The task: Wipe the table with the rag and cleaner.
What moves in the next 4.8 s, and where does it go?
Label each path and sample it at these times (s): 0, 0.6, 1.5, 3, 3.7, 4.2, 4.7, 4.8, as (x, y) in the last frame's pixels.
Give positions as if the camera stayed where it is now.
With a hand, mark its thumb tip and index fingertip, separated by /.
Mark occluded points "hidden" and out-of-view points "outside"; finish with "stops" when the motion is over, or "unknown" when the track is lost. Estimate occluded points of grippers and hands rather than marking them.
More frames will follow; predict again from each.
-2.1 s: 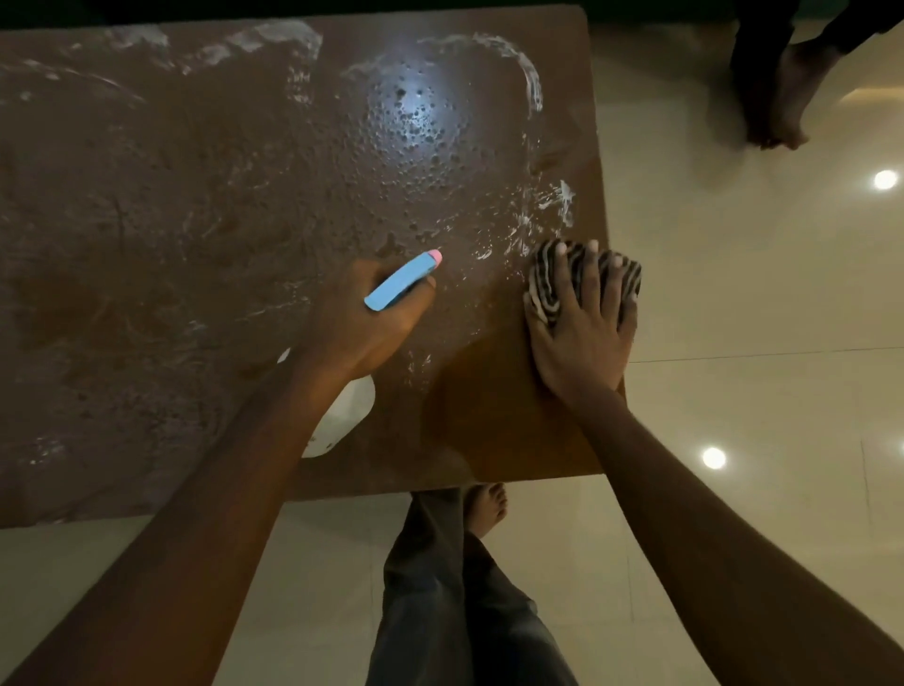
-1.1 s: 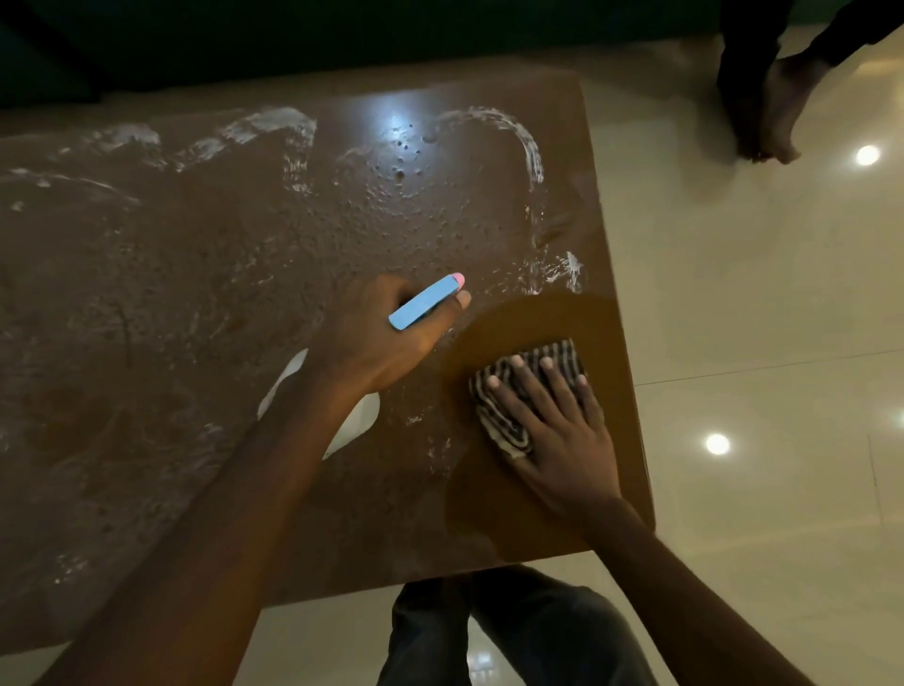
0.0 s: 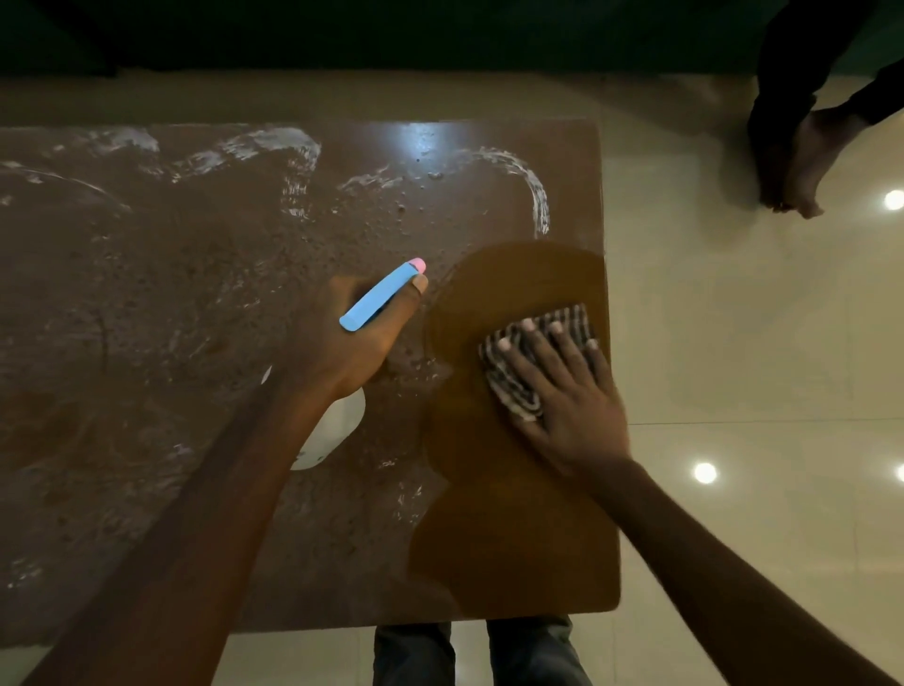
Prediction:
white spray bottle with blue head and pink nozzle: (379, 297) (422, 242) (360, 216) (178, 211) (176, 218) (143, 207) (31, 222) (22, 227)
dark striped rag: (535, 358) (544, 330) (495, 246) (388, 151) (364, 185) (429, 178) (221, 167) (226, 205)
left hand: (425, 274)/(402, 325) (468, 215)/(440, 267) (397, 187)/(394, 234) (211, 173)/(217, 241) (198, 178)/(211, 243) (164, 170)/(182, 235) (51, 177)/(85, 243) (40, 182)/(79, 247)
right hand: (508, 404)/(511, 342) (512, 369)/(521, 311) (473, 300)/(465, 239) (338, 178)/(354, 119) (328, 224)/(333, 165) (389, 205)/(408, 149) (187, 213)/(182, 151) (214, 263)/(193, 205)

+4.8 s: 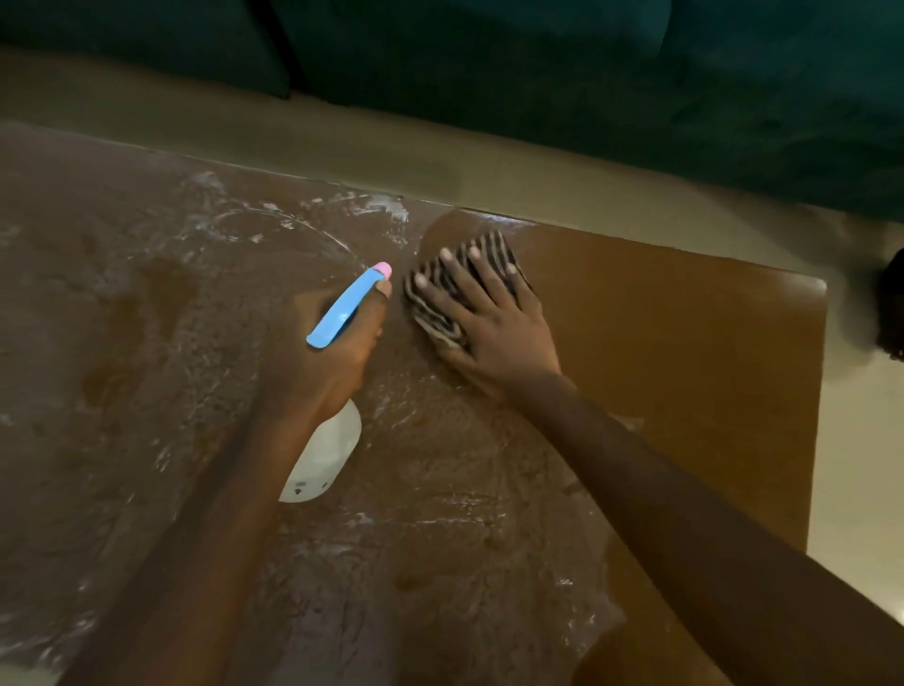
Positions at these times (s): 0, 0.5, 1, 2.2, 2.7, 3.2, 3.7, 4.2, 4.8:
white spray bottle with blue head and pink nozzle: (345, 307) (320, 321) (441, 412) (427, 464) (421, 474) (340, 469) (281, 483) (269, 483) (424, 597)
dark striped rag: (462, 287) (457, 235) (645, 369) (682, 394) (634, 476) (589, 358) (483, 464) (420, 395) (652, 531)
left hand: (386, 275)/(372, 327) (356, 289)/(344, 335) (487, 400)/(452, 432) (471, 448)/(456, 473) (467, 453)/(446, 489) (385, 446)/(366, 481) (324, 461)/(319, 493) (311, 462)/(304, 497) (472, 603)/(430, 612)
right hand: (436, 340)/(429, 279) (413, 264)/(426, 208) (603, 393)/(619, 337) (622, 404)/(660, 354) (593, 506)/(608, 443) (534, 373)/(564, 320) (463, 519)/(453, 455) (389, 450)/(383, 386) (609, 547)/(634, 488)

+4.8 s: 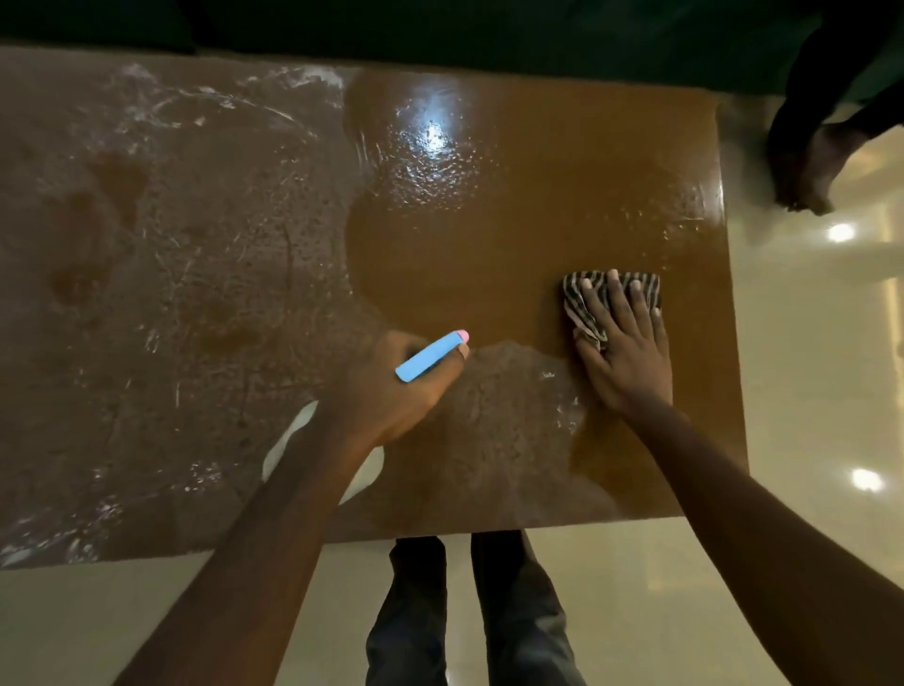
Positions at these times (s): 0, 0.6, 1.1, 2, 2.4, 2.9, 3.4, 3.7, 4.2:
white spray bottle with blue head and pink nozzle: (428, 358) (400, 388) (439, 416) (332, 445) (281, 457) (270, 457) (329, 475) (451, 532) (446, 550)
dark striped rag: (610, 310) (500, 372) (595, 353) (553, 365) (395, 399) (451, 302) (528, 387) (630, 445) (643, 467)
left hand: (469, 341)/(435, 380) (439, 371)/(418, 410) (474, 400)/(454, 431) (368, 422)/(351, 454) (313, 430)/(308, 463) (296, 433)/(295, 465) (367, 453)/(357, 484) (487, 522)/(460, 556) (479, 536)/(459, 568)
right hand: (579, 334)/(590, 283) (465, 414)/(471, 356) (543, 372)/(571, 322) (509, 381)/(531, 331) (371, 453)/(360, 393) (402, 325)/(422, 273) (507, 423)/(505, 367) (598, 465)/(606, 412) (593, 468)/(630, 432)

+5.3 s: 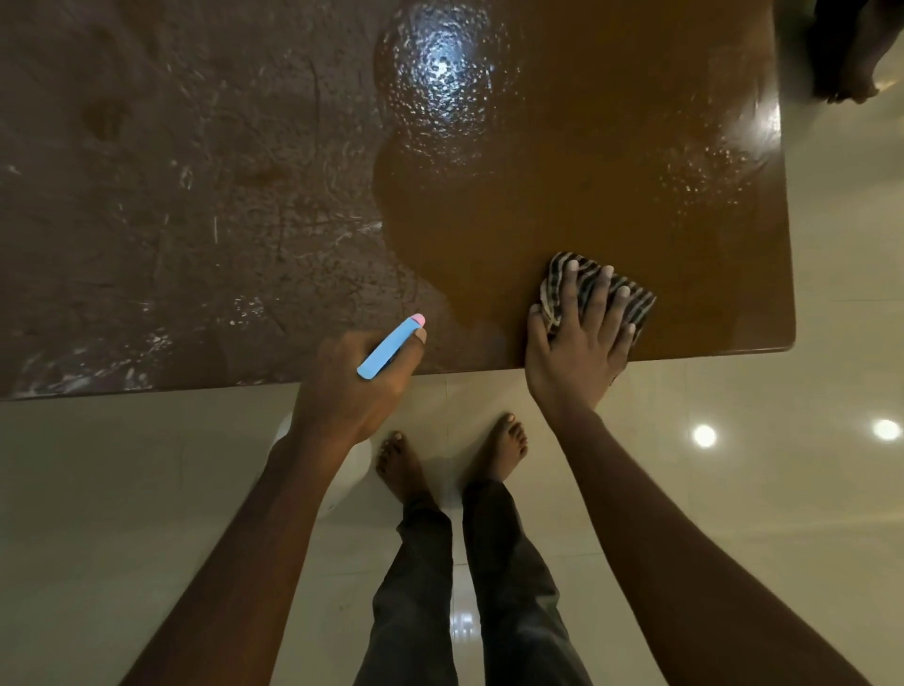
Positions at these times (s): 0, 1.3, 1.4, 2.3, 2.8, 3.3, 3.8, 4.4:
white spray bottle with blue head and pink nozzle: (387, 349) (260, 292) (258, 287) (179, 165) (216, 76) (182, 1) outside outside
dark striped rag: (595, 298) (476, 293) (476, 283) (430, 129) (401, 187) (428, 32) (373, 99) outside
left hand: (423, 326)/(393, 381) (291, 267)/(272, 327) (289, 261)/(269, 320) (208, 127)/(227, 192) (248, 33)/(255, 117) outside/(222, 49) outside/(208, 21) outside
right hand: (539, 309)/(578, 266) (441, 326)/(456, 266) (438, 313)/(458, 256) (389, 168)/(403, 110) (379, 237)/(374, 177) (381, 61)/(410, 10) (351, 151)/(349, 89) outside

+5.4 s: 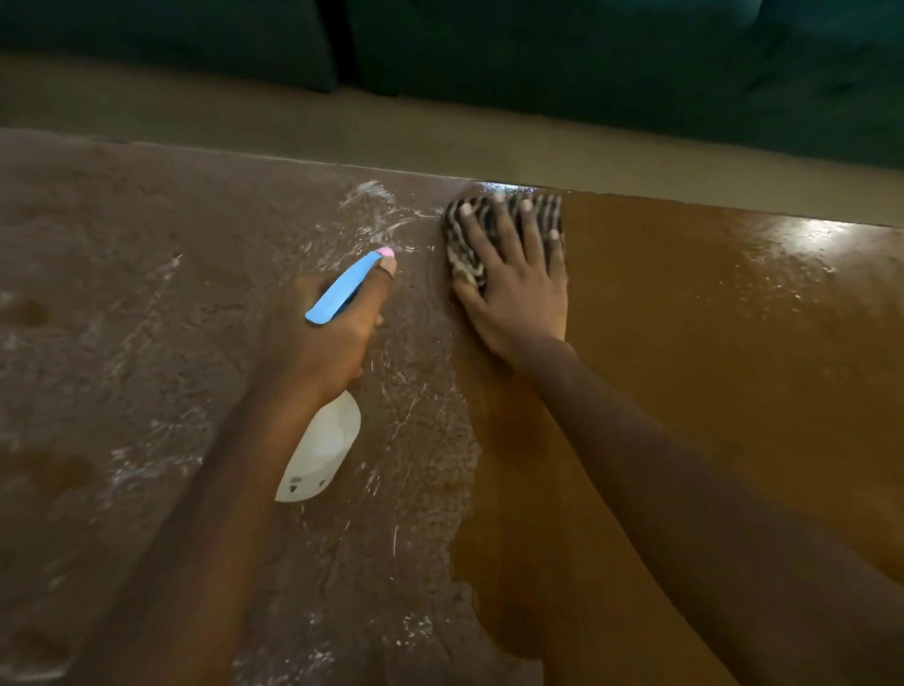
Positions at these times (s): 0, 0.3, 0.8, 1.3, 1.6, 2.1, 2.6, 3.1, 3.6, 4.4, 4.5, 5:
white spray bottle with blue head and pink nozzle: (345, 287) (362, 304) (335, 284) (212, 247) (135, 251) (134, 256) (149, 265) (263, 382) (164, 399) (295, 501) (288, 518) (175, 579)
dark striped rag: (504, 239) (531, 302) (550, 304) (523, 221) (340, 215) (458, 211) (377, 234) (526, 342) (393, 306) (545, 468) (546, 471) (346, 493)
left hand: (390, 253)/(380, 324) (404, 271)/(386, 341) (375, 249)/(363, 312) (248, 207)/(252, 275) (172, 209)/(188, 286) (167, 220)/(183, 282) (185, 225)/(196, 299) (304, 358)/(282, 411) (206, 370)/(209, 422) (333, 495)/(307, 521) (328, 509)/(300, 537) (222, 543)/(219, 593)
right hand: (456, 274)/(470, 212) (497, 344)/(505, 281) (505, 336)/(522, 273) (469, 232)/(507, 182) (298, 253)/(308, 192) (402, 232)/(439, 180) (354, 281)/(351, 220) (486, 367)/(505, 309) (333, 325)/(363, 268) (498, 490)/(524, 431) (493, 486)/(525, 430) (306, 550)/(307, 482)

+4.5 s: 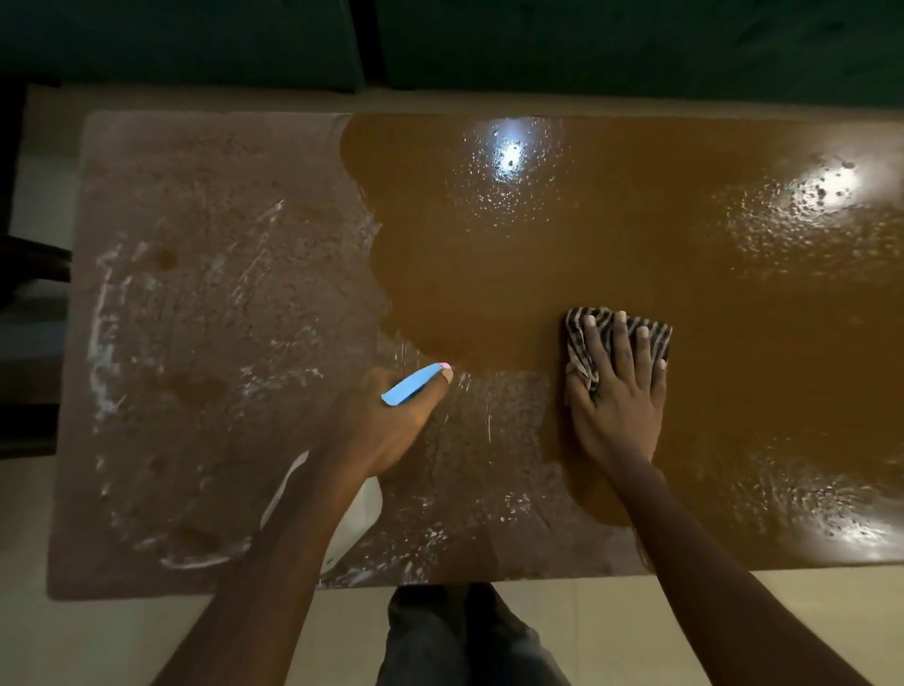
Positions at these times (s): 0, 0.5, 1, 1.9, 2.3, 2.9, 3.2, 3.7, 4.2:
white spray bottle with blue head and pink nozzle: (412, 383) (336, 423) (431, 489) (392, 613) (363, 638) (340, 633) (287, 643) (250, 644) (275, 539)
dark striped rag: (617, 351) (442, 389) (640, 444) (614, 530) (537, 542) (550, 527) (523, 503) (412, 549) (491, 445)
left hand: (452, 362)/(417, 410) (373, 387)/(367, 442) (476, 474)/(443, 510) (432, 589)/(407, 648) (400, 624)/(387, 642) (373, 616)/(355, 648) (317, 624)/(311, 647) (281, 619)/(285, 653) (301, 520)/(303, 556)
right hand: (571, 370)/(592, 322) (413, 440)/(407, 382) (598, 467)/(615, 410) (575, 557)/(593, 495) (475, 553)/(514, 502) (506, 553)/(530, 492) (469, 513)/(502, 465) (404, 607)/(381, 550) (450, 477)/(469, 411)

